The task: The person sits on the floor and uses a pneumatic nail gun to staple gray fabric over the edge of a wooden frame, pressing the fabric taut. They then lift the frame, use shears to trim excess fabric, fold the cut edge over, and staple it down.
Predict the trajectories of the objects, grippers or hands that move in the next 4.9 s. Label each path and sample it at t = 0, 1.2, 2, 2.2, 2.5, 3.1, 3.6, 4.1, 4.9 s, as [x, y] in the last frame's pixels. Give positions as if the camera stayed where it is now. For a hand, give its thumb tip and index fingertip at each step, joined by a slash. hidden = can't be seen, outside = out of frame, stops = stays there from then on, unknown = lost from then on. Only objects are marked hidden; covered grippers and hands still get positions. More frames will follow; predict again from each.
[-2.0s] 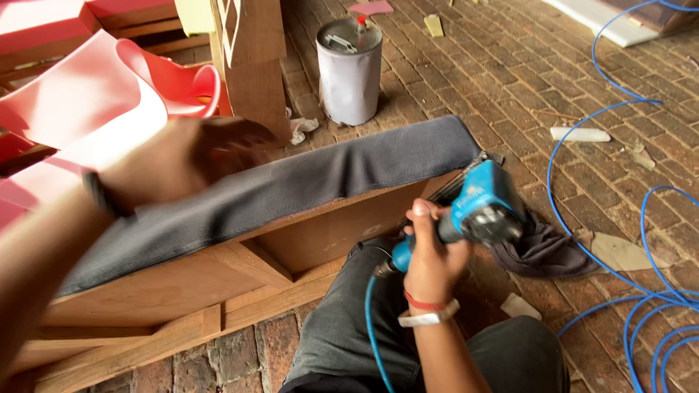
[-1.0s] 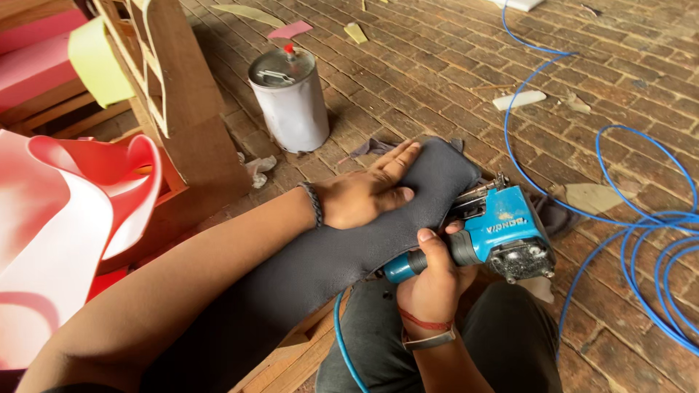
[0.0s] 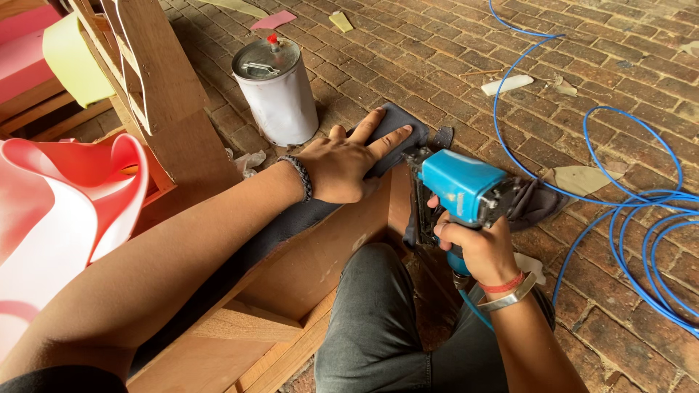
blue pneumatic staple gun: [457, 194] [330, 228] [397, 253] [430, 225] [417, 228] [413, 238] [327, 100] [294, 99] [319, 97]
wooden frame covered with gray fabric: [278, 267] [249, 286] [245, 290] [243, 293] [240, 291] [237, 284] [215, 298] [135, 343] [177, 310]
left hand: [371, 187]/[411, 128] [271, 200]/[292, 178] [336, 214]/[368, 157] [334, 217]/[371, 158] [328, 219]/[367, 158] [317, 237]/[333, 131] [304, 212]/[277, 159] [278, 201]/[254, 150] [238, 225]/[226, 179]
right hand: [441, 226]/[433, 205] [348, 210]/[346, 194] [376, 261]/[391, 244] [402, 255]/[408, 253] [390, 258]/[387, 233] [389, 264]/[393, 238] [331, 143]/[321, 99] [304, 135]/[288, 99] [336, 133]/[333, 86]

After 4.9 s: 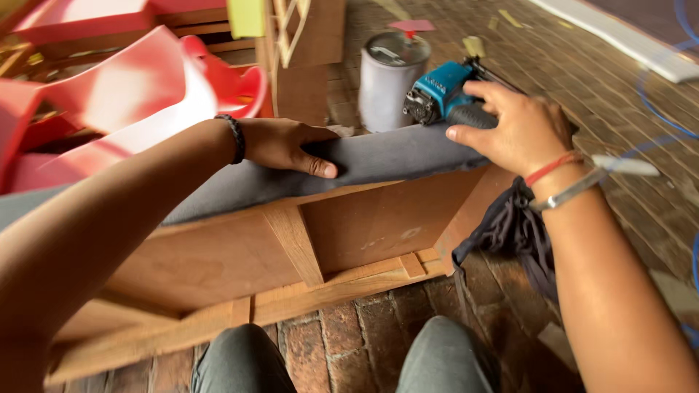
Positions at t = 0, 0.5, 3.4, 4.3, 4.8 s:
blue pneumatic staple gun: [457, 96] [429, 120] [351, 356] [175, 344] [175, 344]
wooden frame covered with gray fabric: [257, 224] [283, 244] [247, 235] [229, 240] [250, 242]
left hand: [339, 175]/[338, 137] [368, 213]/[383, 156] [366, 176]/[376, 136] [265, 186]/[291, 175] [379, 184]/[409, 151]
right hand: [457, 134]/[472, 91] [497, 148]/[521, 107] [370, 385]/[384, 362] [369, 176]/[355, 192] [376, 208]/[356, 220]

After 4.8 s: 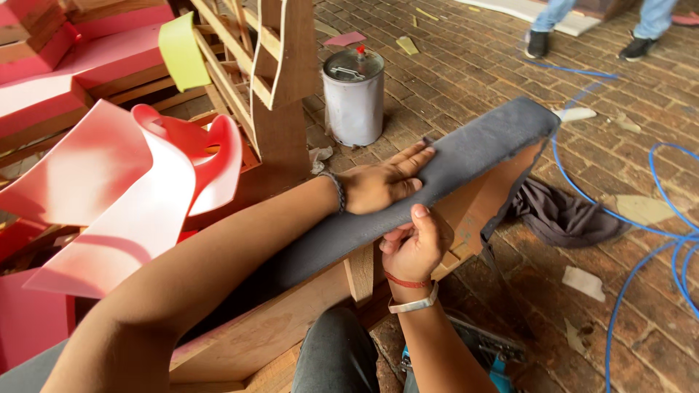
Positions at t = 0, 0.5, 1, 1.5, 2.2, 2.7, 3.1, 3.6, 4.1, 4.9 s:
blue pneumatic staple gun: [472, 355] [472, 355] [442, 338] [528, 257] [492, 262] [456, 277] [432, 332] [396, 353] [396, 353] [441, 326]
wooden frame covered with gray fabric: [311, 278] [325, 274] [339, 273] [341, 269] [338, 272] [326, 273] [274, 303] [250, 309] [266, 291] [283, 303]
left hand: [416, 185]/[428, 149] [423, 221]/[470, 176] [421, 218]/[453, 156] [413, 222]/[455, 178] [401, 236]/[462, 179] [390, 254]/[444, 172] [294, 243]/[306, 197] [228, 259]/[249, 245] [348, 205]/[367, 170] [355, 259]/[396, 213]
right hand: [424, 207]/[406, 224] [398, 249]/[391, 265] [438, 357]/[446, 315] [488, 265]/[495, 261] [463, 280]/[463, 260] [443, 298]/[450, 294] [435, 362]/[435, 327] [350, 232]/[336, 260] [358, 245]/[350, 248] [431, 361]/[461, 309]

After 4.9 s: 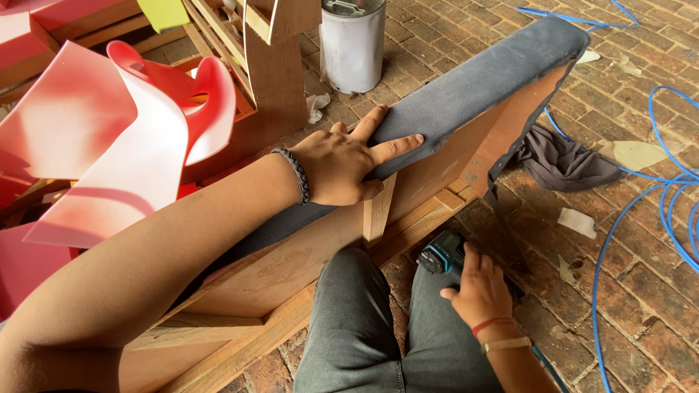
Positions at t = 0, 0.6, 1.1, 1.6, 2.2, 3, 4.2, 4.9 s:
blue pneumatic staple gun: [453, 260] [491, 213] [465, 208] [429, 231] [451, 273] [459, 281] stops
wooden frame covered with gray fabric: [311, 235] [314, 232] [312, 229] [307, 234] [307, 234] [326, 218] [314, 224] [326, 216]
left hand: [383, 191]/[425, 142] [378, 193]/[423, 140] [370, 197]/[423, 138] [356, 197]/[423, 135] [363, 195]/[424, 129] [395, 189]/[342, 136] [358, 177]/[362, 156] [400, 173]/[343, 175]
right hand: [442, 293]/[471, 245] [461, 232]/[471, 224] [438, 226]/[441, 206] [407, 245]/[419, 247] [458, 306]/[448, 265] [412, 108]/[406, 103] [429, 75]/[450, 95] [402, 97]/[421, 110]

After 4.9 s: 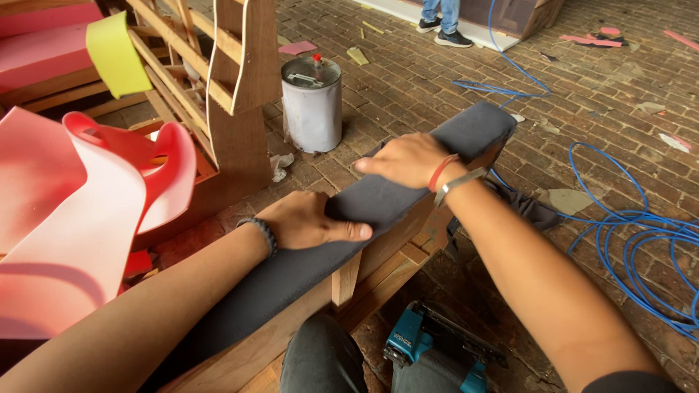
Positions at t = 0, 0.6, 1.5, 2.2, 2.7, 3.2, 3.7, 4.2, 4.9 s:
blue pneumatic staple gun: [431, 344] [431, 344] [393, 289] [277, 321] [255, 327] [253, 385] outside outside outside
wooden frame covered with gray fabric: [295, 284] [285, 286] [234, 319] [215, 300] [199, 313] [114, 390] outside [180, 387] [167, 377]
left hand: [366, 240]/[311, 241] [358, 200]/[328, 200] [226, 251]/[185, 269] [191, 232]/[162, 241] [201, 232]/[166, 262] [136, 269]/[132, 276] [180, 297]/[157, 283] [184, 295]/[157, 286] [166, 293]/[130, 291]
right hand: [363, 166]/[381, 175] [408, 239]/[416, 258] [406, 314]/[405, 288] [304, 337]/[287, 316] [286, 347]/[280, 325] outside/[278, 351] outside outside outside

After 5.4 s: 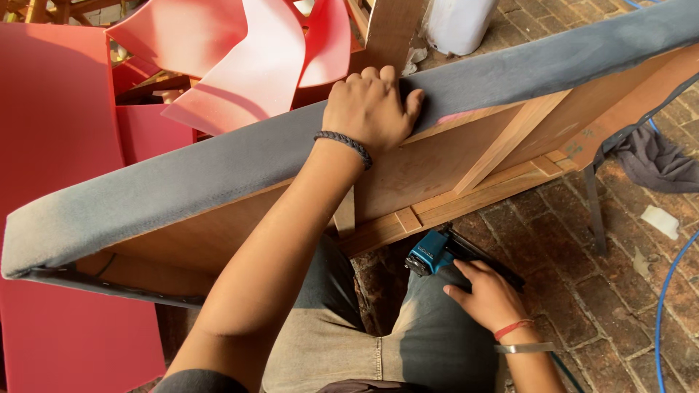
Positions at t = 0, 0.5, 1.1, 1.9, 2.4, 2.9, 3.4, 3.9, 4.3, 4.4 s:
blue pneumatic staple gun: [446, 257] [453, 270] [453, 270] [453, 270] [453, 270] [507, 252] [616, 159] [604, 159] [574, 174] [564, 181]
wooden frame covered with gray fabric: [366, 169] [392, 164] [393, 159] [416, 158] [431, 159] [437, 163] [432, 159] [432, 158] [424, 160] [423, 161]
left hand: [420, 90]/[383, 88] [436, 112]/[418, 102] [351, 76]/[346, 83] [519, 91]/[539, 51] [506, 127]/[559, 89] [505, 125]/[565, 89] [501, 128]/[559, 81] [484, 141]/[556, 85] [471, 161]/[557, 84] [468, 161]/[551, 84]
right hand: [447, 289]/[458, 262] [497, 155]/[473, 146] [483, 93]/[465, 117] [475, 119]/[457, 150] [433, 242]/[445, 254] [473, 270]/[487, 251] [558, 179]/[563, 155] [543, 188]/[548, 166] [515, 196]/[517, 186] [510, 203]/[511, 195]

